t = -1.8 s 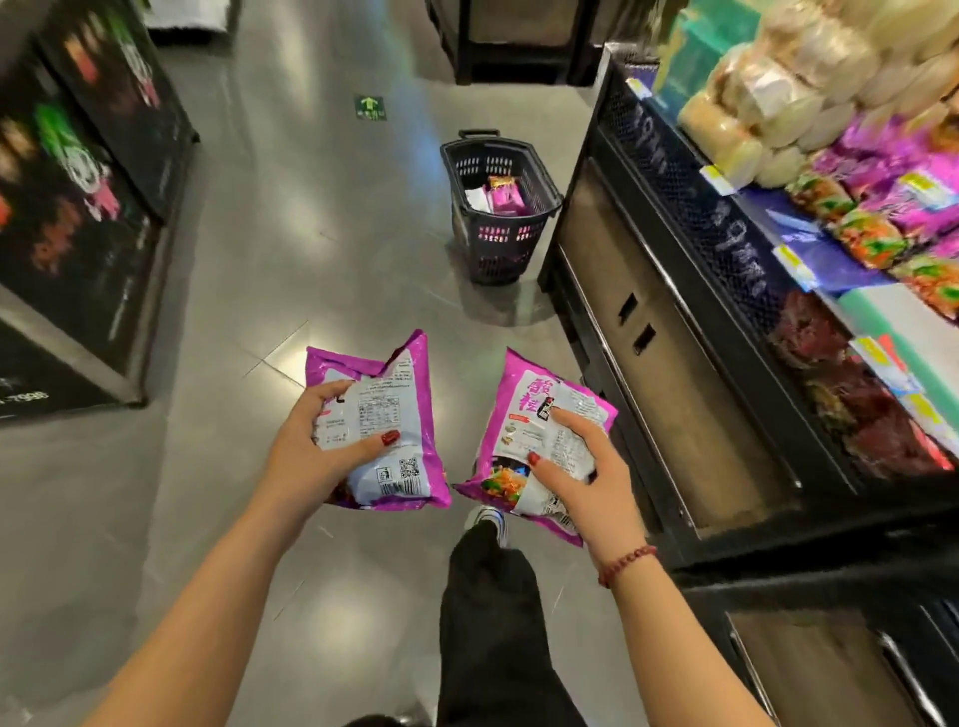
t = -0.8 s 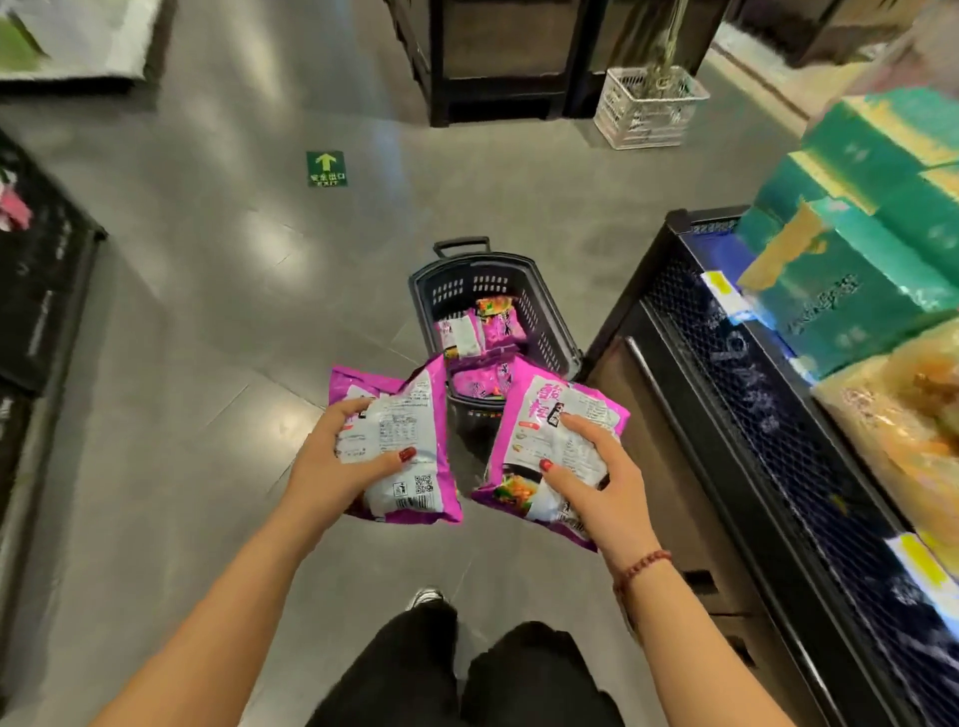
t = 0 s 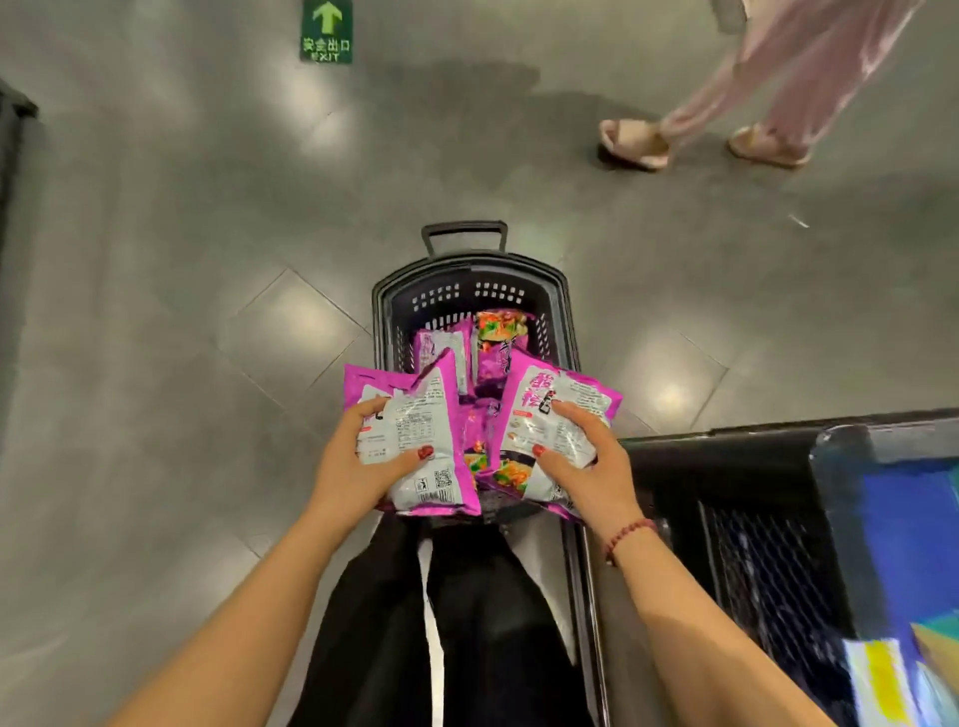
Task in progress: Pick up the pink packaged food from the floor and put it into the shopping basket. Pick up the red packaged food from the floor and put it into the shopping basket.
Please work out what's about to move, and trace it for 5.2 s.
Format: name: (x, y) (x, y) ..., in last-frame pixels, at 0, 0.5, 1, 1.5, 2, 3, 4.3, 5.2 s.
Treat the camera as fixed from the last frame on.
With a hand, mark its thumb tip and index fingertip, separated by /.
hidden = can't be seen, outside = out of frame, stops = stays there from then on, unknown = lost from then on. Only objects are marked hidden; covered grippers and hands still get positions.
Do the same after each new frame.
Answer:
pink noodle packet: (412, 438) (448, 404) (449, 413) (447, 411) (460, 397) hidden hidden hidden
pink noodle packet: (550, 432) (512, 402) (504, 406) (505, 409) (503, 392) hidden hidden hidden
left hand: (425, 456)/(393, 407) (464, 415)/(441, 387) (463, 427)/(438, 386) (468, 423)/(463, 389) (458, 417)/(470, 384) outside unknown
right hand: (536, 453)/(551, 412) (499, 416)/(504, 388) (500, 415)/(507, 384) (493, 418)/(497, 389) (512, 437)/(532, 419) outside unknown

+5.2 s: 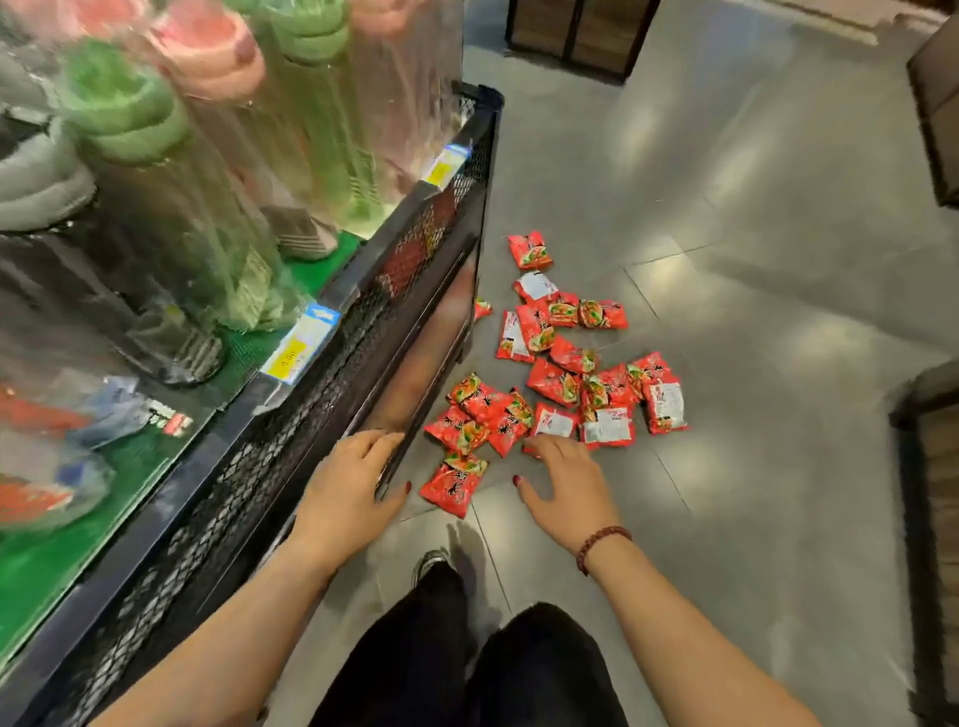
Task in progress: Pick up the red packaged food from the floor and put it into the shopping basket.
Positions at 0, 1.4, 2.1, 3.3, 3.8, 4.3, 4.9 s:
red noodle packet: (457, 432) (450, 429) (430, 468) (469, 426) (458, 371) (452, 666) hidden
red noodle packet: (453, 484) (453, 484) (463, 473) (533, 427) (528, 382) (463, 495) outside
left hand: (406, 487)/(397, 447) (447, 471)/(434, 458) (437, 472)/(422, 461) (481, 431)/(439, 418) (473, 402)/(365, 333) (494, 640)/outside unknown
right hand: (519, 477)/(524, 443) (459, 448)/(460, 420) (463, 471)/(469, 454) (531, 411)/(536, 374) (520, 355)/(508, 308) (460, 501)/(408, 462) outside

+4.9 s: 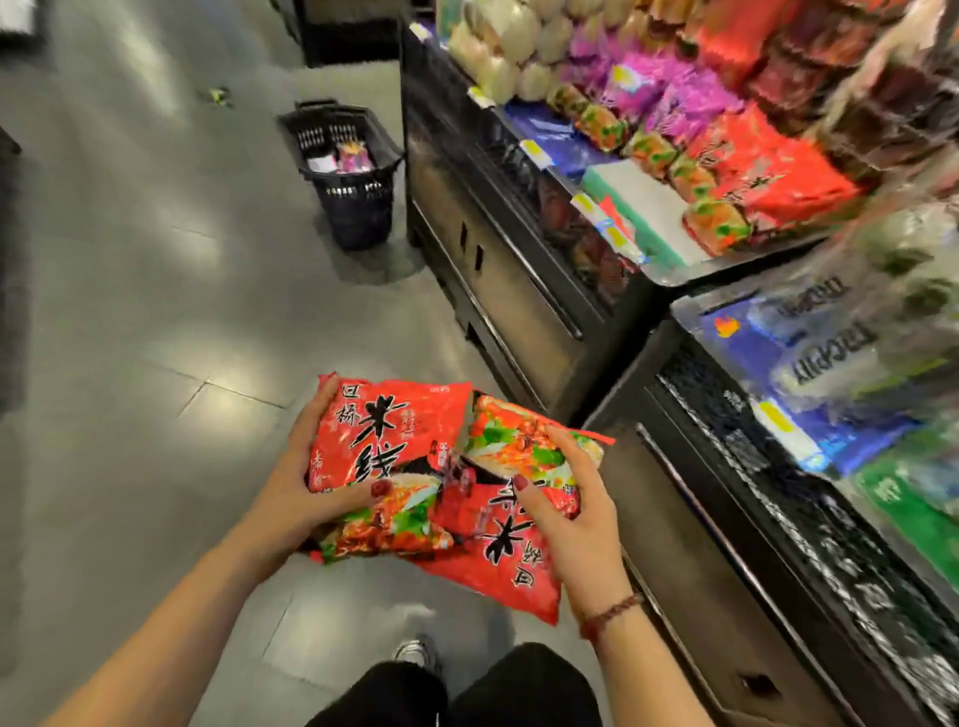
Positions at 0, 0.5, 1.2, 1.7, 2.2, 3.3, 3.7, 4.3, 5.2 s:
red noodle packet: (385, 468) (294, 269) (274, 97) (257, 27) (276, 39) (333, 182) (337, 193) (341, 184) (341, 184)
red noodle packet: (512, 505) (414, 297) (364, 131) (332, 54) (349, 50) (365, 181) stops
left hand: (387, 507)/(342, 373) (300, 279)/(237, 232) (283, 103)/(233, 81) (265, 37)/(229, 10) (283, 40)/(252, 33) (337, 189)/(320, 174) (342, 199)/(335, 184) (331, 131)/(334, 122) (381, 69)/(405, 73)
right hand: (516, 487)/(539, 433) (416, 277)/(429, 241) (365, 121)/(367, 89) (333, 48)/(336, 21) (347, 44)/(349, 29) (364, 180)/(360, 169) (359, 195)/(359, 179) (346, 129)/(354, 122) (395, 111)/(416, 111)

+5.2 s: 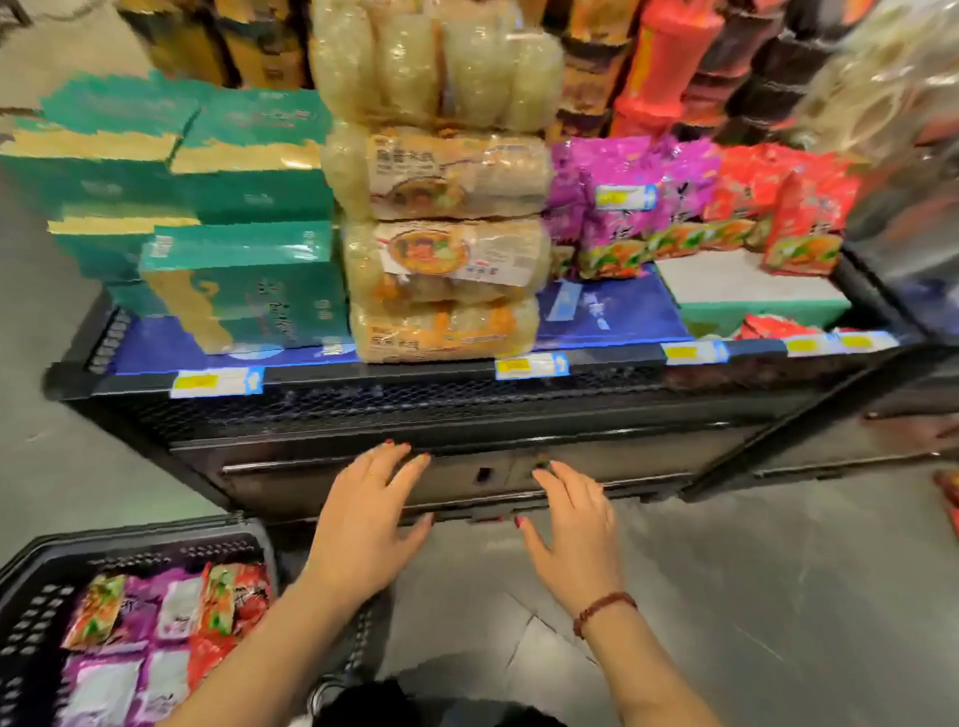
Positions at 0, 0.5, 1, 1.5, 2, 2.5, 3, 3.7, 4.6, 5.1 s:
left hand: (429, 518)/(420, 466) (828, 562)/(841, 508) outside outside outside outside outside outside outside outside
right hand: (521, 523)/(534, 482) outside outside outside outside outside outside outside outside outside

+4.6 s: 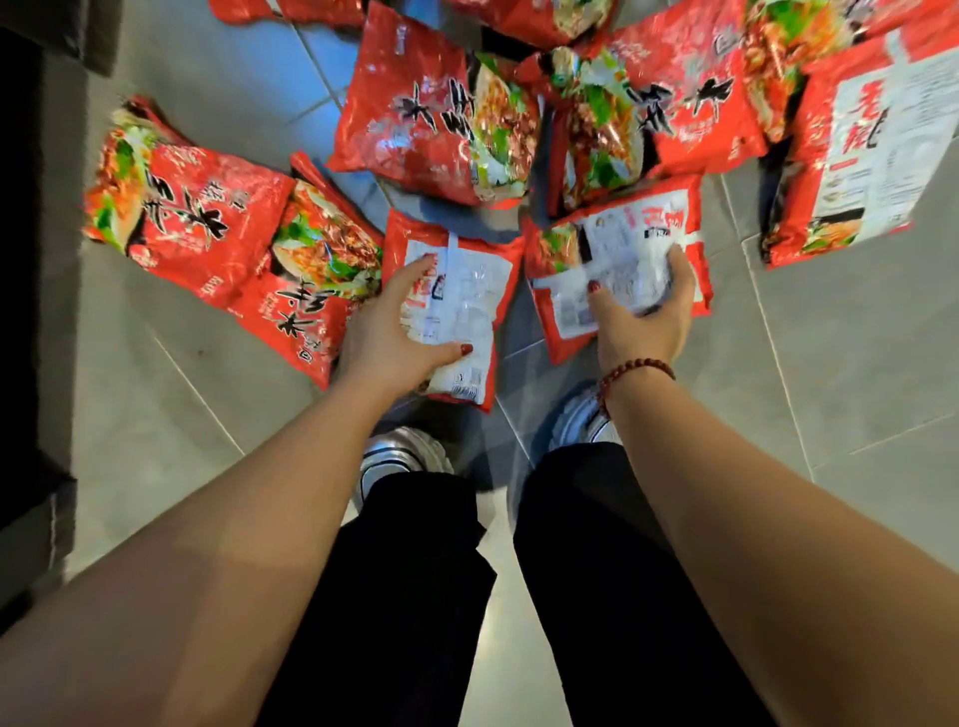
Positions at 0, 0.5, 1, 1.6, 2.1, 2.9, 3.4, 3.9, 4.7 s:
red noodle packet with white label: (447, 310) (123, 402) hidden hidden hidden hidden hidden hidden outside
red noodle packet with white label: (617, 265) (822, 255) hidden hidden hidden hidden hidden hidden outside
left hand: (467, 349)/(431, 262) (135, 560)/outside unknown
right hand: (594, 292)/(663, 255) (877, 474)/outside unknown

